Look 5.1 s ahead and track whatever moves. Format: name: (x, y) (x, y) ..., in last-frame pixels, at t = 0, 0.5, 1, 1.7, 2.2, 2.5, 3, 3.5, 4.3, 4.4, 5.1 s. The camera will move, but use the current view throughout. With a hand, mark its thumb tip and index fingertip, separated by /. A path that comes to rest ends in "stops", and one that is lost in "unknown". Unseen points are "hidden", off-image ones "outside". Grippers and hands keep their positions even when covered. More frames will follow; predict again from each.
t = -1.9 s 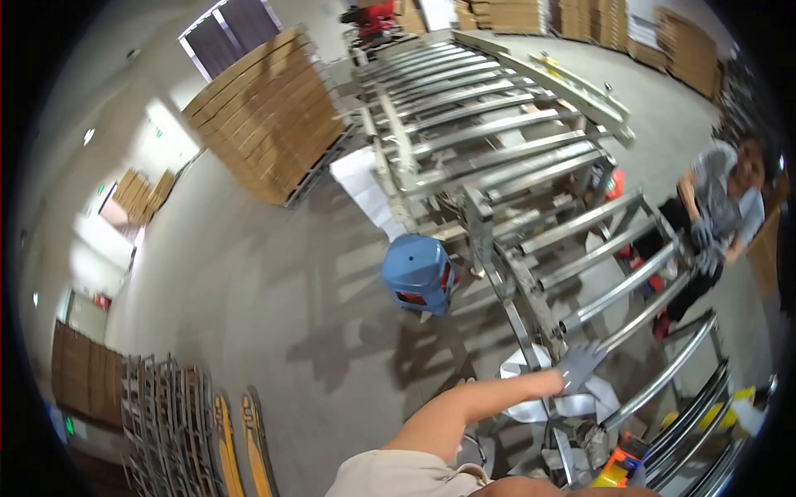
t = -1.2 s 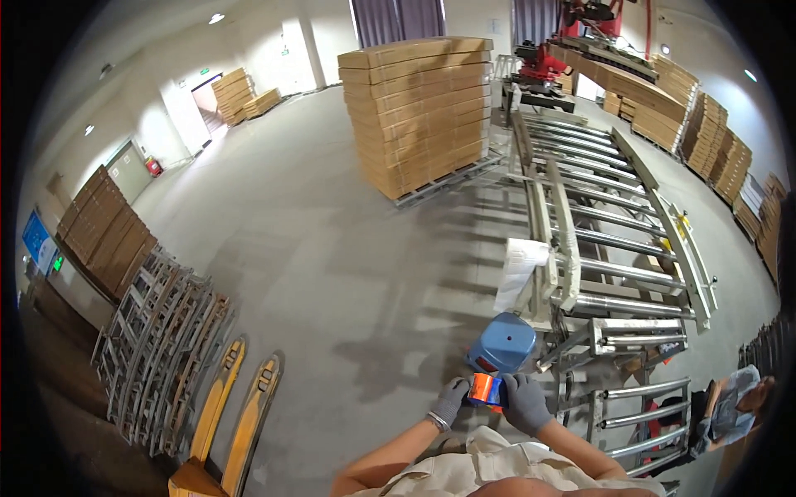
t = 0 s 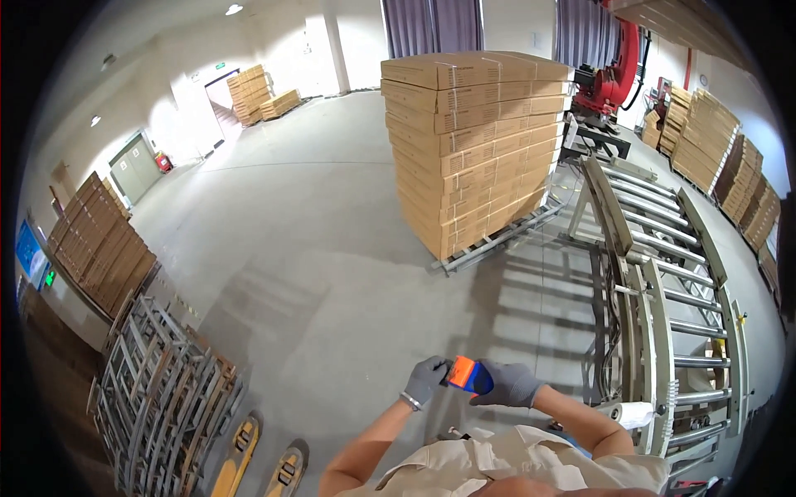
orange and blue tape dispenser: (471, 375) (433, 277) (408, 247) (399, 246) (396, 247) (399, 249) (401, 252) (403, 253) (406, 254) (407, 254) (433, 223)
left hand: (445, 367)/(450, 366) (415, 275)/(418, 276) (393, 247)/(398, 249) (391, 241)/(397, 245) (388, 245)/(394, 248) (390, 246)/(396, 249) (393, 248)/(398, 251) (394, 249)/(400, 252) (397, 250)/(402, 253) (398, 250)/(404, 253) (424, 221)/(429, 223)
right hand: (473, 404)/(481, 369) (436, 288)/(441, 267) (410, 250)/(416, 234) (392, 248)/(408, 239) (388, 249)/(404, 240) (392, 251)/(407, 242) (394, 254)/(409, 245) (396, 256)/(410, 246) (400, 256)/(413, 246) (401, 257)/(415, 247) (431, 227)/(439, 210)

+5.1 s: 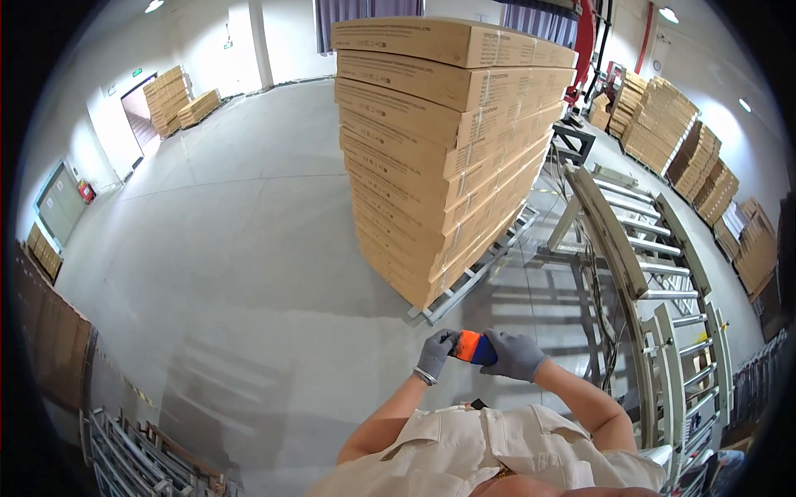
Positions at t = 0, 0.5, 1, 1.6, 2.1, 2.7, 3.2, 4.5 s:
orange and blue tape dispenser: (474, 348) (428, 253) (477, 174) (481, 167) (482, 169) (487, 167) (512, 161) (539, 174)
left hand: (452, 336)/(457, 336) (410, 242)/(413, 242) (402, 137)/(403, 136) (412, 131)/(406, 127) (425, 137)/(422, 135) (429, 146)/(426, 148) (423, 145)/(422, 148) (454, 130)/(468, 125)
right hand: (484, 370)/(489, 337) (439, 274)/(442, 236) (481, 193)/(487, 160) (482, 180)/(490, 155) (484, 185)/(490, 156) (492, 180)/(492, 161) (520, 175)/(513, 154) (513, 165)/(518, 162)

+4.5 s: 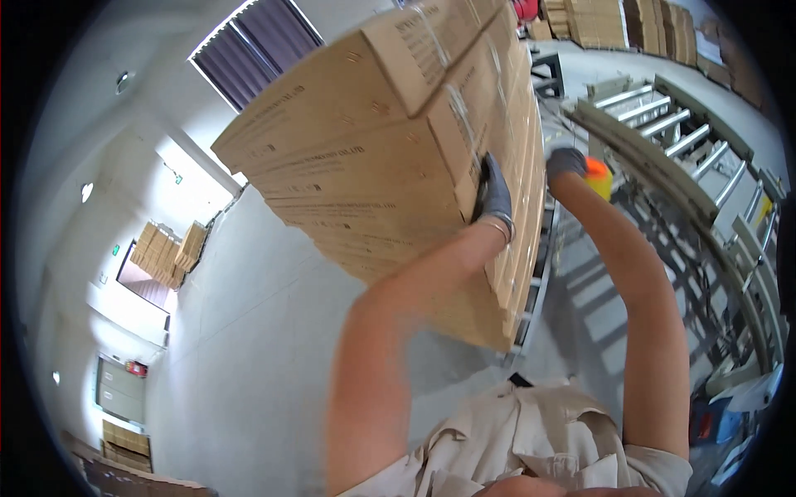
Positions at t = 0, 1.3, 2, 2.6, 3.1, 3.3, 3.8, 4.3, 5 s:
orange and blue tape dispenser: (595, 175) (635, 315) (565, 296) (553, 307) (555, 249) (542, 236) (540, 223) (539, 214) (562, 151)
left hand: (467, 180)/(479, 158) (499, 209)/(439, 197) (498, 288)/(524, 286) (517, 293)/(529, 295) (410, 245)/(411, 244) (401, 225)/(401, 223) (402, 213)/(401, 211) (379, 218)/(347, 229) (417, 208)/(382, 203)
right hand: (559, 179)/(561, 169) (629, 321)/(636, 301) (582, 323)/(567, 268) (569, 334)/(556, 281) (572, 278)/(558, 222) (562, 264)/(547, 208) (559, 250)/(542, 196) (556, 239)/(539, 191) (577, 172)/(553, 139)

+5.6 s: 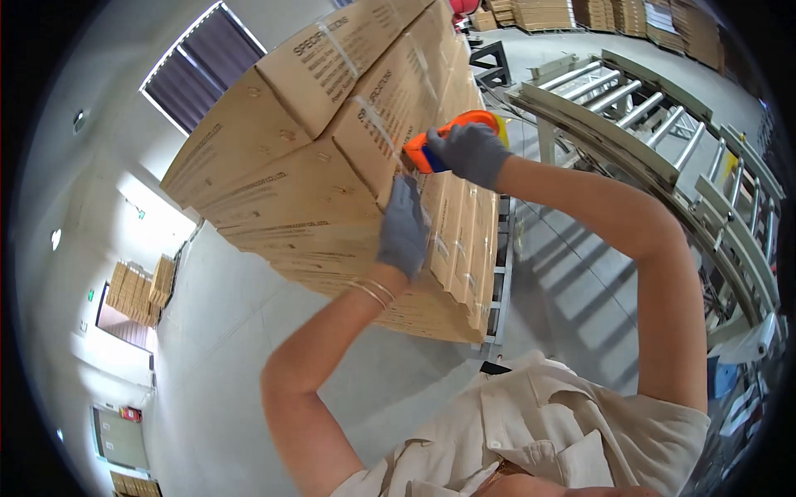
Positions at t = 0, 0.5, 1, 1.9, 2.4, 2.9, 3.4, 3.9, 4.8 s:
orange and blue tape dispenser: (445, 145) (586, 199) (561, 363) (524, 390) (489, 366) (468, 362) (469, 362) (464, 360) (460, 358)
left hand: (430, 214)/(418, 180) (422, 198)/(413, 156) (508, 342)/(504, 351) (524, 371)/(515, 375) (497, 301)/(493, 296) (479, 298)/(475, 293) (480, 298)/(477, 295) (473, 295)/(470, 291) (470, 291)/(468, 287)
right hand: (454, 154)/(434, 132) (576, 215)/(586, 201) (556, 378)/(564, 353) (524, 398)/(536, 389) (485, 368)/(491, 373) (463, 363)/(466, 367) (464, 363)/(467, 368) (458, 361)/(462, 367) (455, 358)/(458, 363)

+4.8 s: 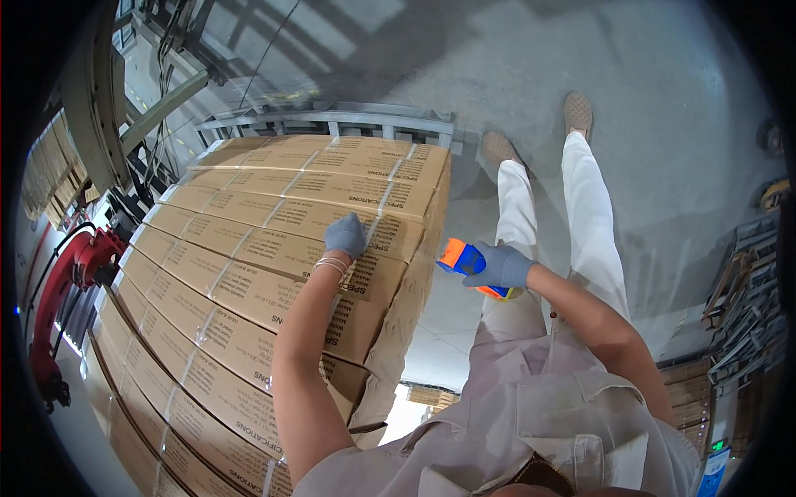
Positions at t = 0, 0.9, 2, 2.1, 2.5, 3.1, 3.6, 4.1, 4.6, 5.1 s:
orange and blue tape dispenser: (469, 262) (452, 272) (491, 235) (492, 234) (479, 251) (470, 237) (450, 231) (447, 229) (446, 232) (465, 254)
left hand: (359, 226)/(353, 227) (346, 231)/(330, 203) (397, 255)/(373, 228) (371, 257)/(344, 236) (430, 219)/(442, 237) (411, 210)/(410, 219) (361, 205)/(355, 209) (362, 212)/(353, 210) (373, 219)/(359, 211) (381, 230)/(367, 218)
right hand: (467, 287)/(479, 255) (454, 293)/(462, 266) (494, 254)/(503, 235) (493, 258)/(498, 236) (485, 277)/(488, 244) (478, 263)/(482, 231) (455, 254)/(459, 230) (450, 250)/(455, 230) (447, 253)/(453, 232) (465, 273)/(467, 253)

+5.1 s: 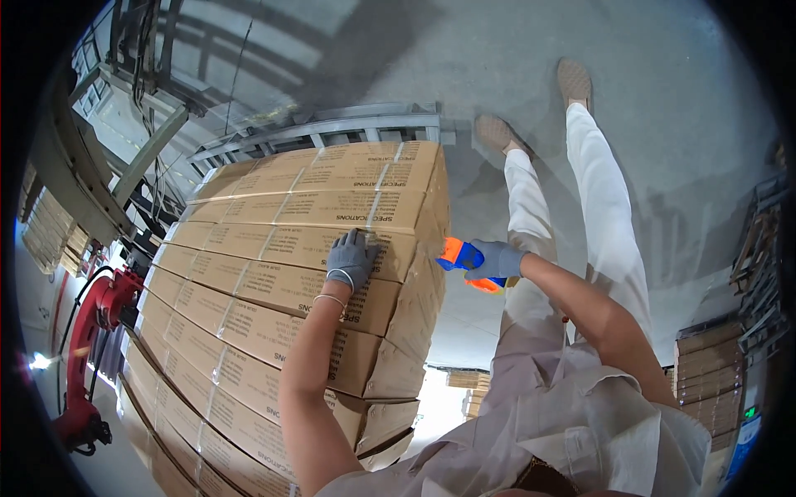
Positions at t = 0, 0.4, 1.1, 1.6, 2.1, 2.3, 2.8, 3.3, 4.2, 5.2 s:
orange and blue tape dispenser: (468, 258) (471, 257) (472, 224) (472, 260) (468, 272) (458, 270) (471, 270) (480, 263) (499, 256) (495, 266)
left hand: (376, 246)/(360, 234) (420, 270)/(418, 247) (430, 276)/(423, 256) (442, 287)/(439, 262) (431, 293)/(429, 254) (430, 290)/(428, 253) (422, 273)/(430, 245) (385, 251)/(373, 232) (353, 237)/(352, 230) (377, 239)/(364, 225)
right hand: (469, 280)/(471, 256) (474, 279)/(478, 253) (481, 249)/(488, 225) (474, 282)/(479, 259) (472, 294)/(477, 271) (466, 287)/(466, 261) (465, 289)/(466, 278) (485, 283)/(487, 265) (504, 280)/(507, 259) (500, 288)/(502, 269)

